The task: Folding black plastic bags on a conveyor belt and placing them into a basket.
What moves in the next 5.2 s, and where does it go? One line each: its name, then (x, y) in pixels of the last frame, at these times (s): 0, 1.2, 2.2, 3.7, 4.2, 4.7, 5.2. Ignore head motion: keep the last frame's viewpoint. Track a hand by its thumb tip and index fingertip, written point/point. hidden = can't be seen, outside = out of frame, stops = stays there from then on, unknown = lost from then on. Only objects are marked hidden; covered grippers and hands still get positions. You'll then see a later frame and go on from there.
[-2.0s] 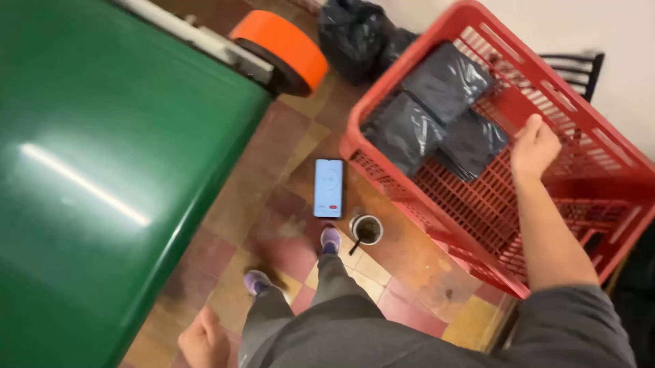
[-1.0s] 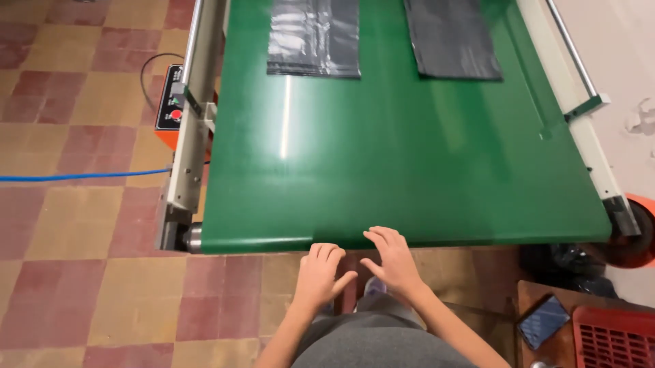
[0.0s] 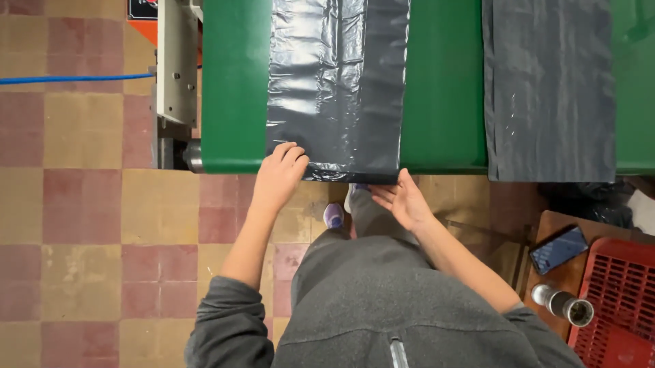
black plastic bag: (338, 87) (339, 63) (341, 54) (356, 94) stops
black plastic bag: (550, 90) (550, 90) (550, 90) (550, 90) (517, 69) (479, 88) (489, 81)
left hand: (300, 168)/(304, 158) (285, 5)/outside (256, 38)/(292, 51) (453, 206)/(489, 173) (512, 154)/(510, 146) (429, 25)/(416, 23) (418, 41)/(446, 46)
right hand: (406, 168)/(381, 171) (436, 13)/(414, 37) (389, 76)/(384, 64) (505, 204)/(521, 171) (609, 160)/(608, 148) (515, 17)/(522, 0) (547, 30)/(548, 15)

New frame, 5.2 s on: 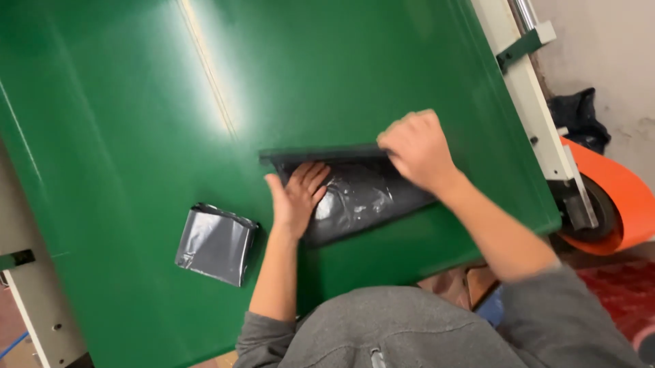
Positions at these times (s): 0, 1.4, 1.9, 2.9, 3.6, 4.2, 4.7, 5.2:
black plastic bag: (217, 244) (217, 244) (217, 244) (289, 270) outside hidden hidden hidden
black plastic bag: (358, 194) (405, 212) (328, 230) (284, 243) outside outside hidden hidden
left hand: (275, 170)/(311, 159) (388, 196)/(368, 182) (284, 262)/(268, 246) (277, 263)/(276, 249) (450, 312)/(465, 298) (469, 322)/(452, 330) (372, 360)/(359, 360) outside/(311, 351)
right hand: (390, 150)/(383, 144) (416, 234)/(408, 223) (337, 239)/(348, 220) (298, 279)/(309, 234) outside outside (461, 350)/(465, 343) (349, 341)/(347, 324)

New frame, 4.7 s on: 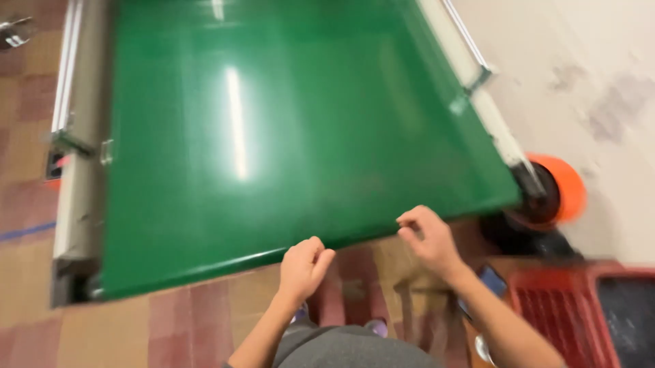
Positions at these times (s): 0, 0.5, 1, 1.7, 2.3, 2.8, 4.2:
black plastic bag: hidden (181, 24) (181, 24) (245, 176) (243, 187) (253, 178) (275, 176)
left hand: (328, 249)/(318, 255) (296, 279)/(276, 255) (294, 287)/(276, 257) (283, 279)/(274, 253) (281, 277)/(271, 266) (234, 288)/(233, 278) (233, 189)/(225, 184)
right hand: (402, 230)/(404, 222) (313, 260)/(310, 233) (312, 271)/(307, 234) (321, 272)/(307, 242) (314, 270)/(300, 249) (343, 259)/(335, 252) (320, 196)/(315, 189)

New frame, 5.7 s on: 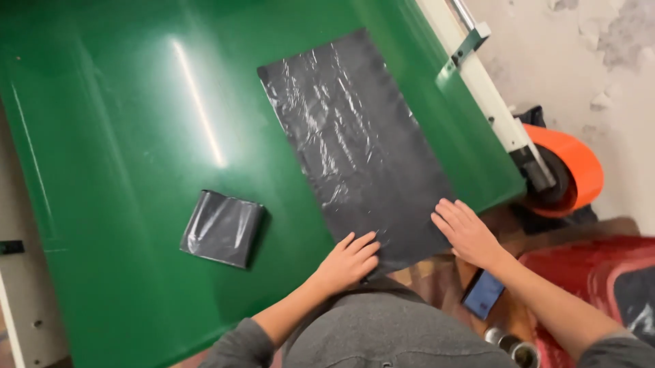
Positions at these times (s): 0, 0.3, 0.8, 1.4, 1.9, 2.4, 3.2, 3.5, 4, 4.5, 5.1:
black plastic bag: (223, 229) (223, 229) (223, 229) (223, 229) (223, 229) (223, 229) (223, 229) (223, 229) (255, 201) (261, 189) outside
black plastic bag: (358, 155) (352, 159) (349, 169) (348, 168) (380, 160) (383, 181) (377, 174) (394, 172) (289, 163) (271, 178) (635, 246)
left hand: (366, 266)/(375, 253) (333, 203)/(327, 204) (284, 134)/(265, 126) (269, 163)/(296, 157) (340, 207)/(335, 206) (376, 203)/(373, 201) (350, 159)/(339, 158) (374, 153)/(358, 147) (254, 152)/(240, 151) (253, 162)/(244, 160) (482, 189)/(492, 168)
right hand: (451, 248)/(432, 211) (438, 179)/(435, 167) (351, 113)/(351, 94) (396, 174)/(388, 167) (393, 193)/(381, 169) unknown

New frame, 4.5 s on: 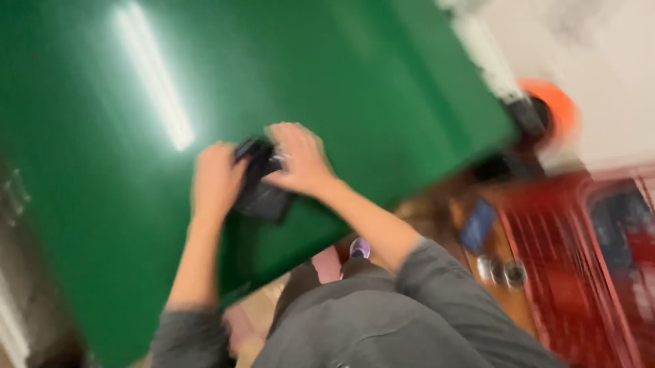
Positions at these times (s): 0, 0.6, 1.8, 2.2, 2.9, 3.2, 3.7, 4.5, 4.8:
black plastic bag: (261, 189) outside hidden hidden hidden hidden hidden hidden hidden
black plastic bag: (263, 176) (632, 199) hidden hidden hidden hidden hidden hidden hidden
black plastic bag: hidden hidden outside outside (240, 190) (267, 208) (272, 193) (266, 182) (280, 187)
left hand: (245, 161)/(234, 160) (489, 163)/(499, 142) (408, 208)/(398, 222) (337, 262)/(315, 243) (288, 273)/(277, 262) (263, 316)/(257, 306) (201, 166)/(193, 169) (178, 193)/(224, 178) (243, 212)/(217, 200)
right hand: (271, 180)/(274, 128) outside (563, 169)/(575, 146) (341, 255)/(332, 219) (328, 257)/(313, 239) (357, 265)/(347, 256) (300, 135)/(303, 127) (315, 172)/(309, 167) (333, 189)/(328, 185)

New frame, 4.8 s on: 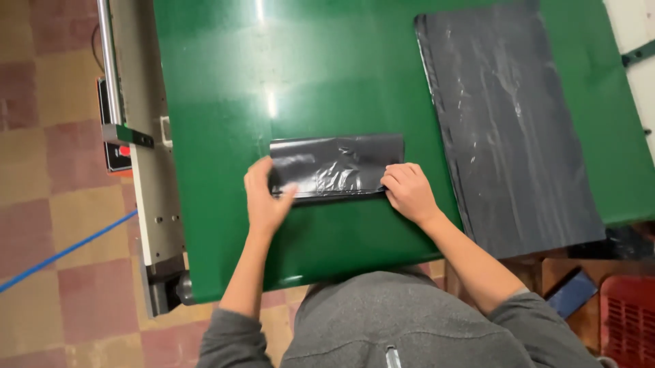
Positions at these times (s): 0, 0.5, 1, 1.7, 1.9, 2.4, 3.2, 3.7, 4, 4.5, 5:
black plastic bag: (338, 168) (359, 197) (363, 194) (308, 189) (308, 189) (308, 189) (308, 189) (308, 189) (308, 189) (308, 189) (359, 168)
black plastic bag: (507, 128) (507, 128) (507, 128) (487, 154) (490, 167) (451, 161) (464, 152) (482, 165) (473, 165) (494, 170) (363, 154)
left hand: (294, 181)/(274, 162) (341, 246)/(337, 238) (337, 186)/(324, 190) (485, 267)/(487, 255) (441, 195)/(433, 193) (379, 126)/(365, 125) (398, 154)/(392, 144) (458, 212)/(450, 208) (446, 133)/(443, 153) (469, 150)/(464, 146) (350, 139)/(337, 128)
right hand: (389, 186)/(386, 180) (347, 239)/(335, 221) (387, 212)/(379, 209) (588, 231)/(579, 217) (564, 161)/(563, 151) (461, 106)/(463, 81) (512, 170)/(507, 162) (460, 215)/(452, 193) (477, 190)/(467, 187) (500, 185)/(500, 182) (384, 164)/(397, 140)

